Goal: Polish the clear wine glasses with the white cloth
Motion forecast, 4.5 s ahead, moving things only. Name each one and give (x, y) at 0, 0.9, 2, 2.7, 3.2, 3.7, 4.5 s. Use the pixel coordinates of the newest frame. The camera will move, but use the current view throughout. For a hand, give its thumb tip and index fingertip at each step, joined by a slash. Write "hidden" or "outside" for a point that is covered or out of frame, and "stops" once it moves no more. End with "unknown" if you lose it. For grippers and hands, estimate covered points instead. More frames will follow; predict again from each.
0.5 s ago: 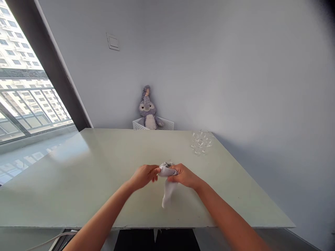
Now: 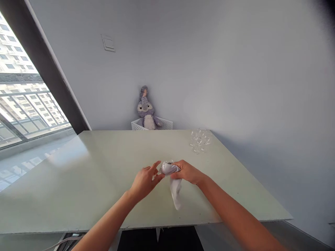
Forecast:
clear wine glass: (166, 168) hidden (149, 165) (147, 166) (146, 163) (169, 163) (205, 147)
white cloth: (174, 181) (158, 163) (161, 171) (164, 163) (156, 189) (165, 188) (159, 193)
left hand: (164, 175)/(163, 171) (157, 179)/(155, 185) (156, 163)/(150, 157) (158, 168)/(146, 161) (155, 168)/(144, 156) (174, 170)/(166, 154) (161, 172)/(164, 173)
right hand: (170, 177)/(169, 177) (156, 180)/(153, 179) (161, 171)/(159, 172) (163, 168)/(160, 159) (156, 184)/(159, 183) (158, 166)/(161, 169) (199, 151)/(200, 151)

